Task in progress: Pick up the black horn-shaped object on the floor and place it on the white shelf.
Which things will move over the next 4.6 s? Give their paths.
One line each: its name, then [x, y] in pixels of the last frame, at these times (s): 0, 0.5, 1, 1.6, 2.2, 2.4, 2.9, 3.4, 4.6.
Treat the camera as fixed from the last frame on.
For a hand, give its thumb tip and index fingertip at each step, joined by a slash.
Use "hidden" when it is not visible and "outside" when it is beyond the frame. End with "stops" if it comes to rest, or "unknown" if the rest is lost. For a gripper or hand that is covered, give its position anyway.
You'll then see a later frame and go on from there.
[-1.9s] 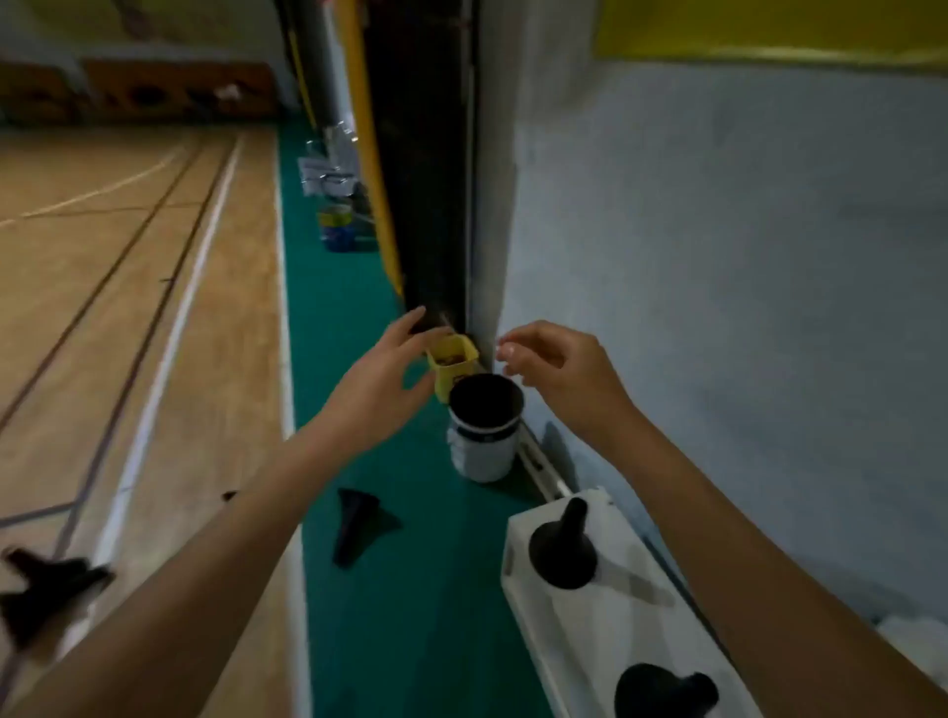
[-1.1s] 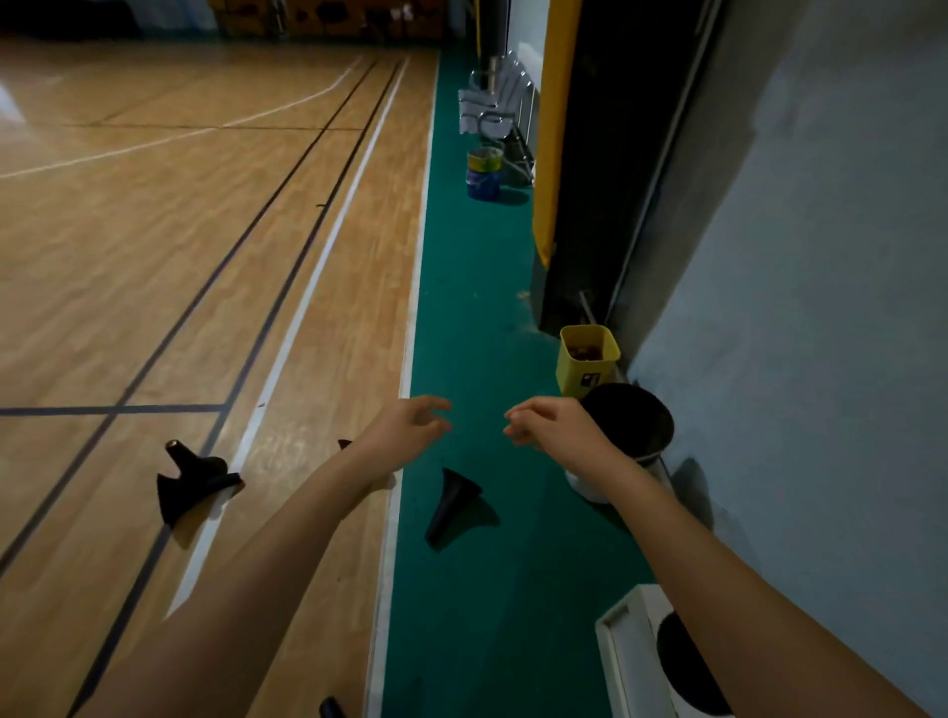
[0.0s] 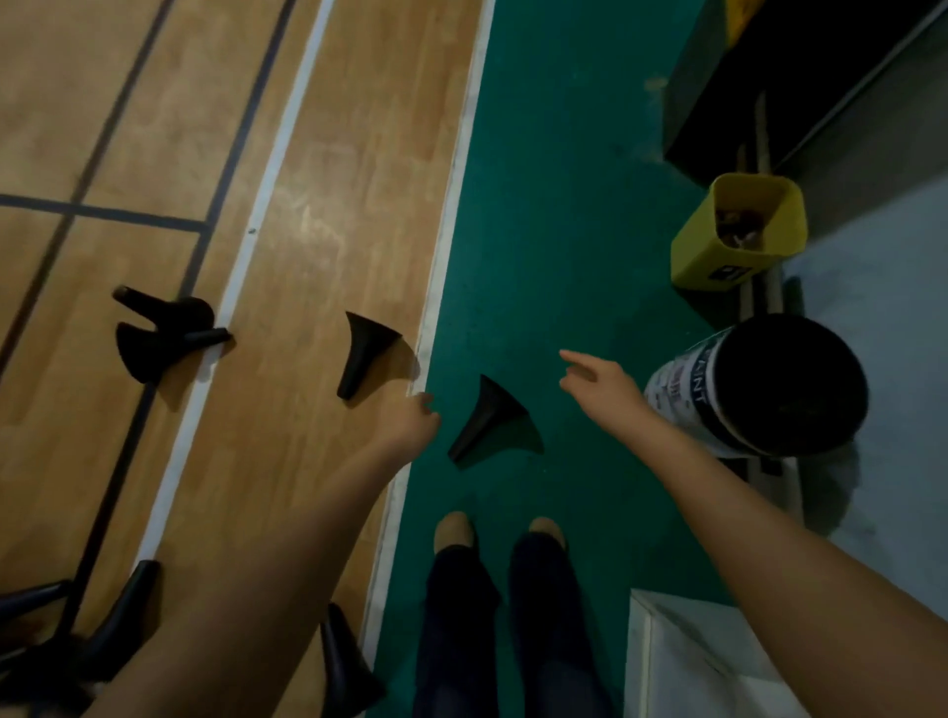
black horn-shaped cone: [490, 413] [490, 413] [493, 400] [516, 283] [696, 93] [801, 77] outside outside outside
left hand: [433, 413]/[434, 400] [449, 450]/[453, 452] [454, 425]/[455, 430] [429, 282]/[432, 306] [489, 71]/[462, 71] [588, 24]/[544, 14] outside outside outside
right hand: [563, 377]/[559, 350] [511, 415]/[513, 392] [520, 413]/[514, 382] [567, 310]/[568, 255] [880, 112]/outside outside outside outside outside

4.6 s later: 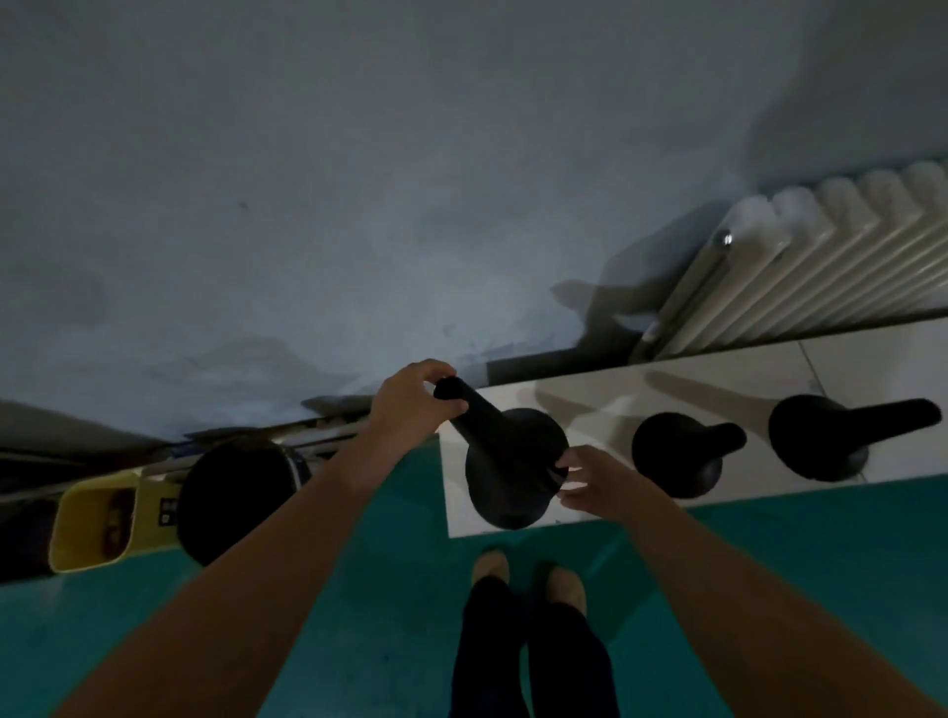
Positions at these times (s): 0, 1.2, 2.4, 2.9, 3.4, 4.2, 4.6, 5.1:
black horn-shaped cone: [507, 440] [510, 480] [492, 520] stops
left hand: [466, 400]/[456, 372] [501, 470]/[488, 456] outside outside outside outside outside outside
right hand: [555, 473]/[558, 465] [565, 469]/[548, 467] outside outside outside outside outside outside

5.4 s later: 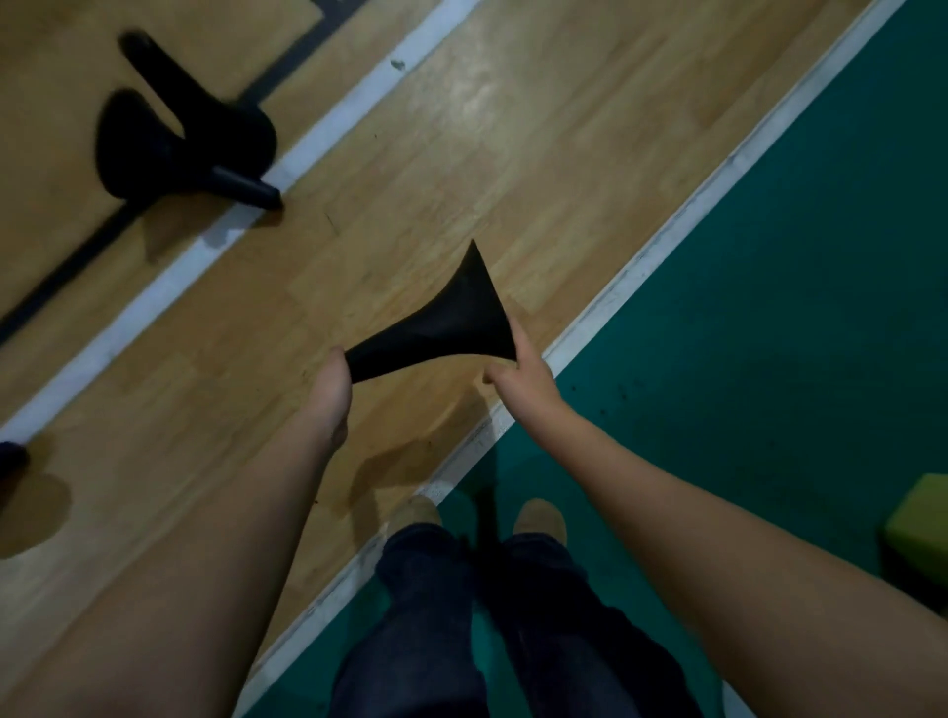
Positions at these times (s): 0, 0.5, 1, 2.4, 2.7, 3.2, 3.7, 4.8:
black horn-shaped cone: [447, 321] outside hidden hidden hidden hidden hidden hidden

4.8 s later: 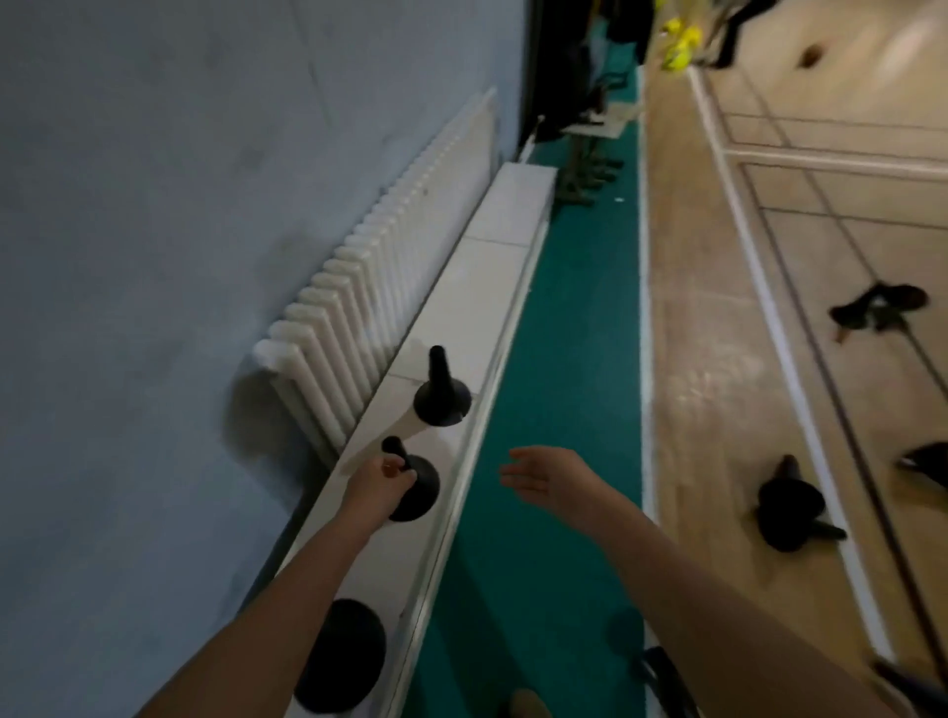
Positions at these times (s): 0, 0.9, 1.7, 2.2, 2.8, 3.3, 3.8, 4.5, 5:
black horn-shaped cone: [667, 684] [667, 684] [667, 684] [675, 692] [676, 678] [816, 647] outside [924, 427] [665, 478]
left hand: [412, 474]/[405, 466] [699, 646]/[689, 651] [785, 668]/[782, 657] [688, 660]/[684, 669] [703, 644]/[697, 654] [844, 589]/[838, 609] outside [853, 386]/[858, 389] [565, 480]/[571, 467]
right hand: [520, 458]/[510, 458] outside outside outside outside outside outside outside [829, 429]/[827, 416]

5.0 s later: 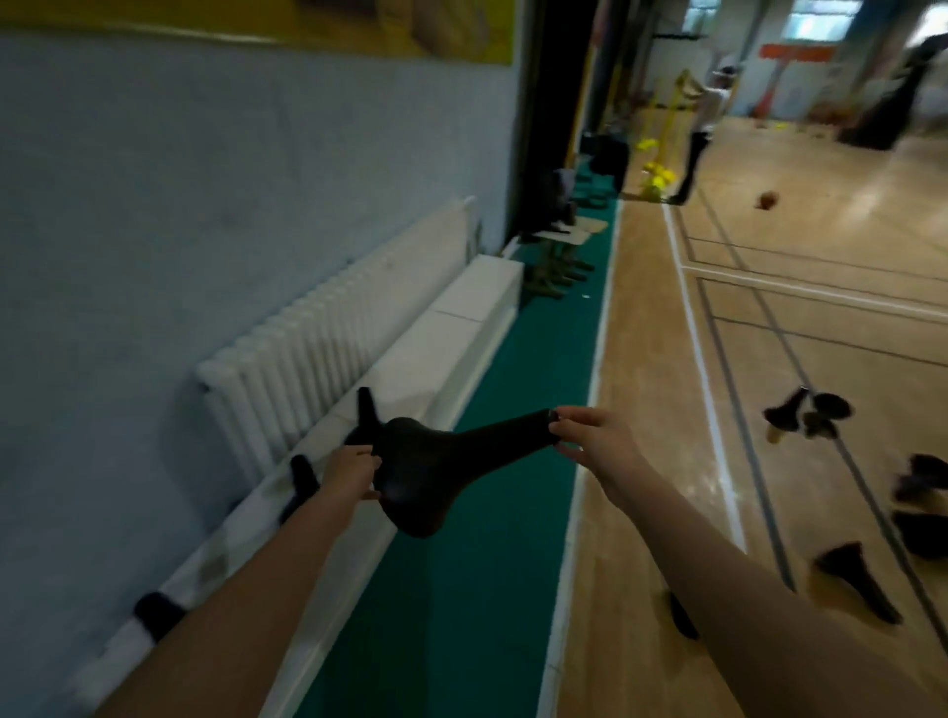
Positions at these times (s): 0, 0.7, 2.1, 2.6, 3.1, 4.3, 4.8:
black horn-shaped cone: [447, 463] [97, 542] [138, 564] [138, 564] hidden hidden hidden
left hand: [377, 459]/[383, 449] [45, 612]/[62, 610] [183, 459]/[193, 462] [324, 421]/[333, 430] [512, 593]/[516, 613] unknown
right hand: [553, 430]/[551, 419] [208, 481]/[209, 465] [264, 427]/[261, 433] [394, 437]/[389, 437] [583, 709]/[576, 707] unknown

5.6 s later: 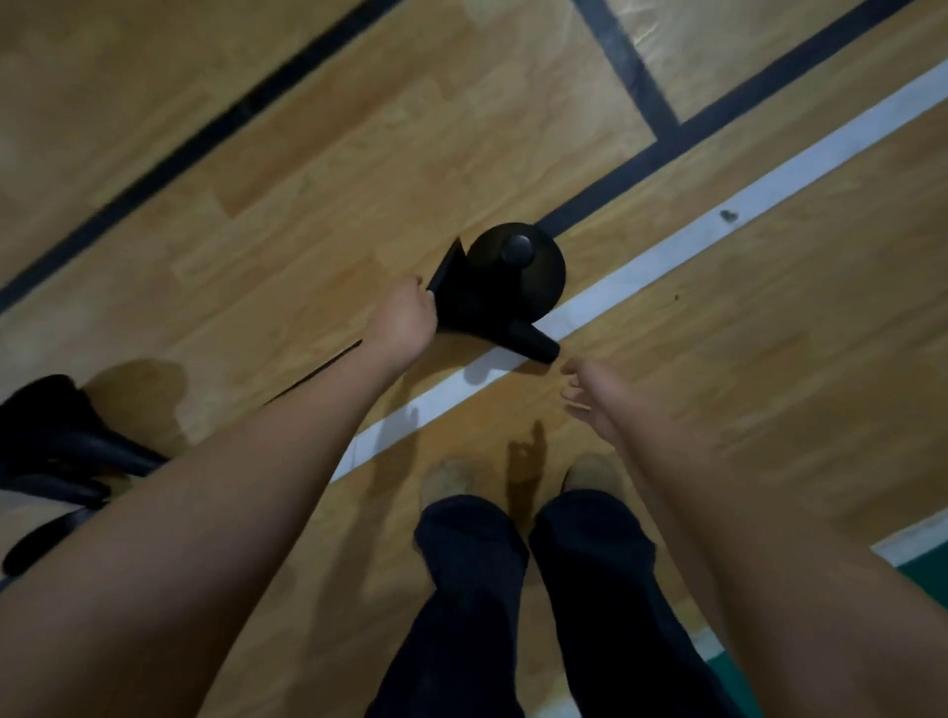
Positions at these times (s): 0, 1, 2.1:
black horn-shaped cone: [477, 308] [406, 216] hidden
left hand: [423, 291]/[417, 277] [183, 96]/[208, 65] unknown
right hand: [561, 371]/[564, 370] [641, 227]/[628, 215] unknown

